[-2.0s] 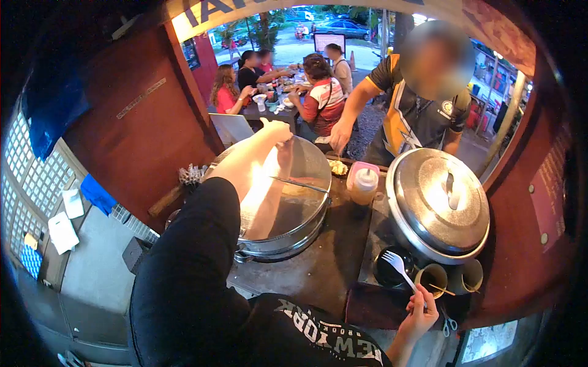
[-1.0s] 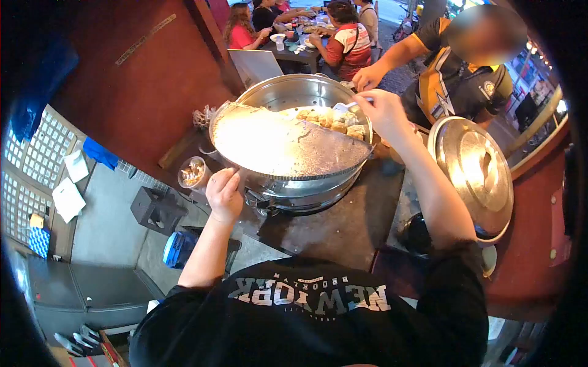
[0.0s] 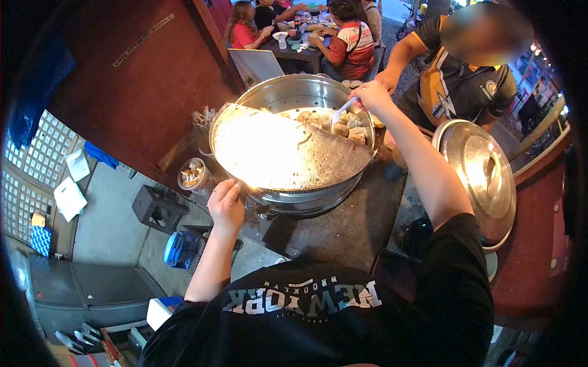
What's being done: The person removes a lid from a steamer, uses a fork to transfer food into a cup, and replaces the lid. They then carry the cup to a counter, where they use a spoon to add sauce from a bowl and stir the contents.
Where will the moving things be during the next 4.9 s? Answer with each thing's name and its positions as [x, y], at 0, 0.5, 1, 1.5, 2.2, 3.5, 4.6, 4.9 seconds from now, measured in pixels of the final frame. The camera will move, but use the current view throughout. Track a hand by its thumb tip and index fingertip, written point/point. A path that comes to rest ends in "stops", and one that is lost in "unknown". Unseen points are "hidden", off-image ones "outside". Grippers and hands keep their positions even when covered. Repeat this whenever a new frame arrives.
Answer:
white plastic fork: [345, 108] [359, 103] [348, 108] [372, 121] [366, 109] [337, 104] [309, 110] [322, 107]
right hand: [349, 95]/[349, 99] [359, 88]/[366, 93] [351, 94]/[352, 99] [371, 101]/[375, 106] [372, 92]/[376, 97] [340, 90]/[342, 95] [312, 96]/[312, 97] [335, 89]/[334, 95]

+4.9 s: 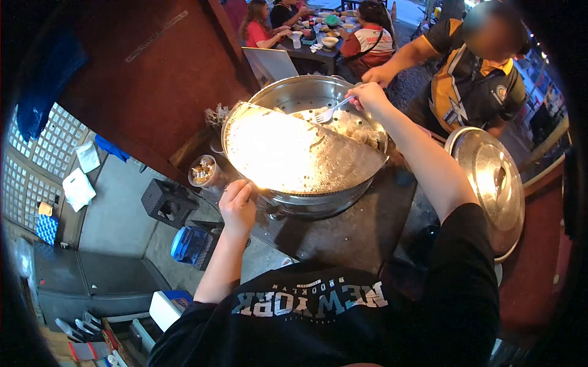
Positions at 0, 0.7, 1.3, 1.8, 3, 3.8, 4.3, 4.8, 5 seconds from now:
hinged steel steamer lid: [299, 151] [301, 150] [324, 133] [318, 139] [290, 125] [294, 125] [298, 114] [293, 115] [290, 120]
white plastic fork: [334, 108] [337, 110] [504, 231] [457, 283] [343, 216] [312, 194] [345, 181] [340, 180] [338, 180]
left hand: [250, 191]/[251, 186] [244, 187]/[247, 181] [335, 66]/[331, 62] [329, 118]/[323, 109] [290, 103]/[284, 102] [294, 110]/[285, 107] [296, 97]/[288, 90] [294, 102]/[283, 98] [292, 107]/[286, 101]
right hand: [348, 91]/[347, 96] [341, 100]/[342, 100] [508, 244]/[503, 234] [467, 318]/[467, 306] [354, 232]/[356, 224] [337, 202]/[334, 199] [355, 192]/[356, 187] [347, 175]/[350, 176] [360, 181]/[358, 181]

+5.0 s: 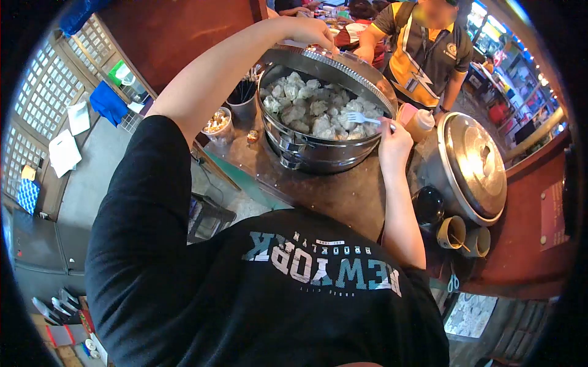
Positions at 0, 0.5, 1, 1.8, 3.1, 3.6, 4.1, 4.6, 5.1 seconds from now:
hinged steel steamer lid: [331, 67] [330, 68] [331, 69] [330, 70] [330, 71] [332, 73] [329, 90] stops
white plastic fork: [366, 119] [344, 136] [331, 107] [340, 119] [333, 114] [334, 120] [337, 104] [340, 83] [234, 96]
left hand: [338, 55]/[327, 54] [336, 57]/[325, 56] [336, 57]/[324, 58] [336, 60]/[323, 60] [334, 63]/[323, 65] [333, 62]/[323, 65] [308, 109]/[305, 107] [281, 155]/[284, 146] [199, 210]/[200, 209]
right hand: [385, 120]/[381, 123] [358, 133]/[358, 134] [339, 116]/[338, 113] [350, 117]/[351, 117] [342, 117]/[340, 119] [344, 126]/[346, 131] [470, 195]/[469, 190] [366, 97]/[367, 89] [226, 89]/[230, 89]

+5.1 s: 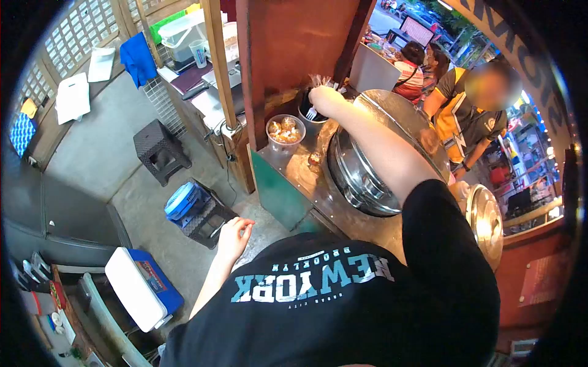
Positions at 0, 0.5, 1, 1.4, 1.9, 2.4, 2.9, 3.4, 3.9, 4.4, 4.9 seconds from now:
white plastic fork: [313, 110] [301, 104] [301, 104] [301, 104] [301, 104] [301, 104] hidden hidden hidden hidden hidden
yellow-stained paper sauce cup: [455, 283] [455, 283] [455, 283] [455, 283] [455, 283] [455, 283] [457, 284] [455, 282] [425, 361] outside outside
small thin sauce spoon: [459, 290] [459, 290] [459, 290] [459, 290] [459, 290] [459, 290] [459, 290] [461, 293] outside outside hidden
left hand: [251, 227]/[251, 225] [284, 232]/[285, 236] [340, 247]/[338, 242] [353, 308]/[348, 302] [361, 359]/[359, 354] [408, 349]/[409, 347] [455, 301]/[467, 279] [456, 298]/[470, 278] outside/[440, 364] outside unknown
right hand: [314, 102]/[316, 102] [370, 198]/[364, 192] [334, 342]/[332, 347] outside outside outside outside outside outside outside outside

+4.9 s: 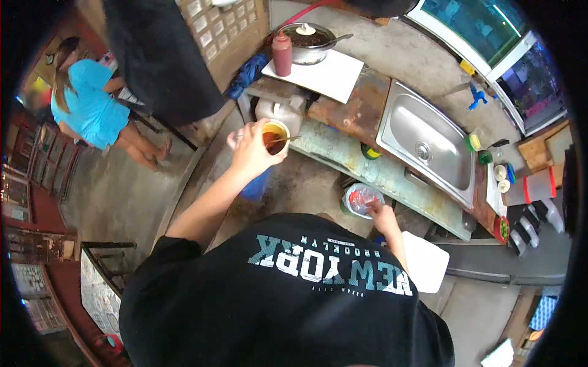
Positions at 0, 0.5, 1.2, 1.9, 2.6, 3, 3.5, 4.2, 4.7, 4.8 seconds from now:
yellow-stained paper sauce cup: [273, 137] [330, 71] [326, 67] stops
small thin sauce spoon: [286, 139] [342, 70] [336, 54] [336, 54] [331, 61] stops
glass lid with white knob: [306, 34] [306, 34] [303, 34] [399, 68] [379, 87] [378, 76] stops
left hand: [282, 154]/[267, 121] [338, 81]/[327, 61] [292, 73]/[281, 63] [328, 69]/[327, 62] [343, 67]/[342, 66] [324, 67]/[325, 66] stops
right hand: [371, 208]/[370, 206] [377, 76]/[374, 69] [302, 25]/[309, 26] [406, 60]/[415, 68] [381, 84]/[388, 88] [341, 33]/[344, 34] [331, 32]/[331, 31] [344, 35]/[342, 34] [356, 33]/[352, 34] [356, 32]/[353, 33]

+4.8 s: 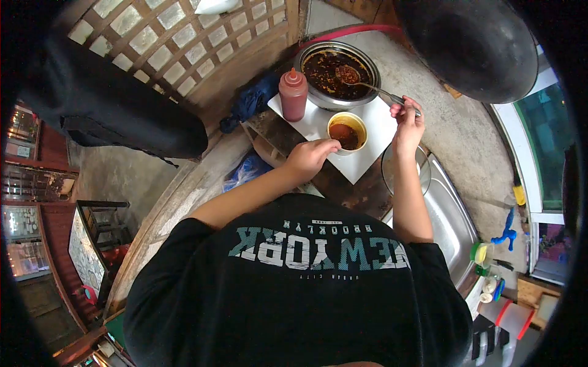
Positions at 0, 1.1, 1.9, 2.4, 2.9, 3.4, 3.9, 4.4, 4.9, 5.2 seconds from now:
long metal serving spoon: [375, 89] [381, 105] [377, 99] [378, 99] [389, 147] [367, 165] [361, 169] [379, 165] [393, 145] [394, 108]
right hand: [409, 102]/[405, 98] [408, 120]/[404, 115] [408, 112]/[404, 107] [412, 114]/[408, 108] [423, 165]/[419, 158] [368, 188]/[369, 179] [361, 200]/[361, 191] [384, 195]/[387, 188] [433, 173]/[427, 164] [415, 125]/[413, 118]

